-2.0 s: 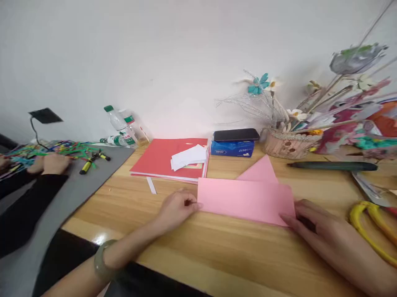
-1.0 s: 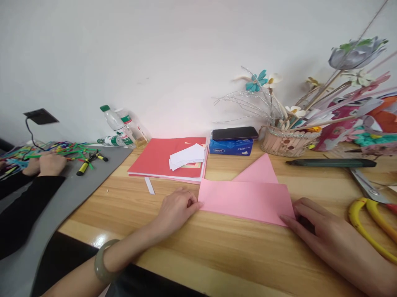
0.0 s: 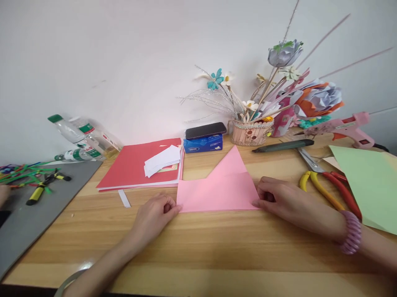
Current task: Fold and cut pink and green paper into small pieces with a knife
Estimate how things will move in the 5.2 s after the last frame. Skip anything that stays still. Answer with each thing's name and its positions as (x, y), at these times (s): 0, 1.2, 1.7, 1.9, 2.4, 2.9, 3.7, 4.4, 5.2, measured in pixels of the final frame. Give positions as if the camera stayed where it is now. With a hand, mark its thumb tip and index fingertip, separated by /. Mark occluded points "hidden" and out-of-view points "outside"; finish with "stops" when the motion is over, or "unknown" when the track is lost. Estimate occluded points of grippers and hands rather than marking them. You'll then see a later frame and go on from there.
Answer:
folded pink paper sheet: (221, 188) (222, 189) (222, 189) (222, 188) (222, 186) (225, 184) stops
left hand: (179, 205)/(171, 214) (179, 205)/(172, 214) (177, 203)/(171, 203) (191, 206)/(202, 210) (222, 218)/(220, 209) (226, 213)/(237, 212) (228, 210)/(242, 204) (217, 188)/(227, 181) (198, 218)/(201, 217)
right hand: (253, 198)/(268, 205) (260, 199)/(270, 204) (257, 214)/(238, 211) (256, 214)/(237, 211) (263, 202)/(242, 189) (256, 194)/(249, 186) (260, 186)/(248, 178) (234, 247)/(216, 213) (225, 254)/(201, 215)

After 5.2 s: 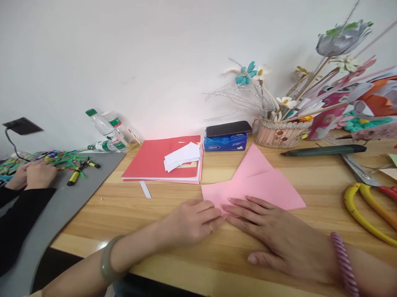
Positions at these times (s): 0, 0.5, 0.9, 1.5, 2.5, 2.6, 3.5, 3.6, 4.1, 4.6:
folded pink paper sheet: (253, 188) (252, 190) (252, 190) (255, 192) (253, 191) (252, 191) (253, 193) (255, 192) (258, 218) (258, 212)
left hand: (220, 219)/(222, 219) (208, 221)/(216, 220) (203, 217)/(204, 199) (209, 209)/(203, 216) (209, 207)/(202, 215) (208, 206)/(202, 214) (218, 199)/(218, 194) (235, 204)/(243, 194) (264, 219)/(274, 220) (271, 209)/(287, 198)
right hand: (250, 262)/(223, 217) (260, 224)/(244, 192) (288, 200)/(282, 176) unknown

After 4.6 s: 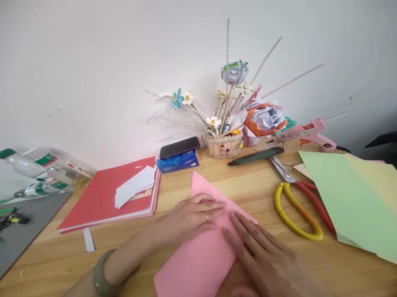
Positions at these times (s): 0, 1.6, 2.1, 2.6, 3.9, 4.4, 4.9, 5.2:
folded pink paper sheet: (206, 234) (205, 244) (206, 242) (206, 240) (178, 280) outside (196, 240) (206, 240)
left hand: (216, 227)/(229, 210) (216, 243)/(225, 205) unknown
right hand: (233, 286)/(226, 229) outside/(219, 264) outside outside (215, 253)/(218, 250) (210, 273)/(213, 253) outside/(244, 280) (241, 290)/(235, 282)

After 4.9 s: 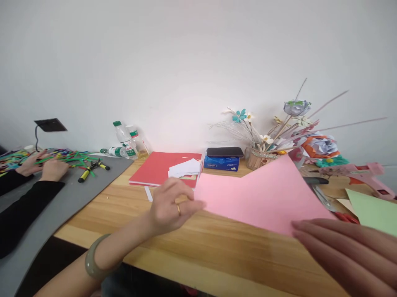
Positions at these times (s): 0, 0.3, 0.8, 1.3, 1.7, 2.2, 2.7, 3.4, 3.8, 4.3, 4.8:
folded pink paper sheet: (267, 200) (245, 223) (242, 227) (240, 226) (242, 226) (232, 215) (234, 220) (233, 217) stops
left hand: (199, 199)/(205, 205) (203, 238)/(204, 234) (196, 231)/(198, 206) (195, 229)/(196, 200) (200, 239)/(206, 222) (204, 252)/(211, 234) (205, 254)/(207, 225) (204, 238)/(206, 231) (207, 239)/(209, 224) (208, 239)/(210, 223) (208, 239)/(208, 230)
right hand: (335, 264)/(294, 230) (273, 262)/(265, 261) (238, 224)/(230, 206) (239, 224)/(229, 207) (240, 223)/(230, 214) (246, 210)/(245, 188) (265, 225)/(265, 226) (265, 221)/(270, 228) (267, 221)/(264, 204) (250, 253)/(230, 241) (236, 254)/(220, 244)

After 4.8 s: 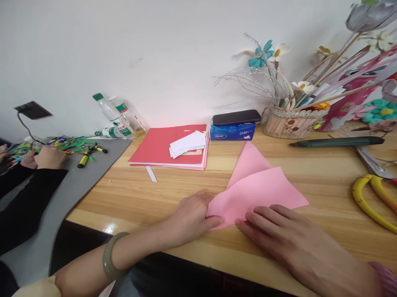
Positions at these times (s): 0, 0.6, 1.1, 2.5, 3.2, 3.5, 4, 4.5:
folded pink paper sheet: (254, 192) (255, 189) (258, 194) (250, 191) (249, 193) (252, 196) (252, 200) (251, 203)
left hand: (222, 219)/(221, 208) (224, 219)/(220, 211) (217, 221)/(217, 220) (215, 269)/(214, 232) (209, 266)/(212, 234) (226, 244)/(231, 235) (279, 238)/(297, 218) (290, 236)/(294, 205)
right hand: (261, 239)/(237, 225) (242, 241)/(226, 235) (236, 238)/(219, 231) (231, 250)/(218, 227) (308, 257)/(305, 210) (313, 251)/(311, 207) (327, 238)/(325, 198) (332, 149)/(330, 137)

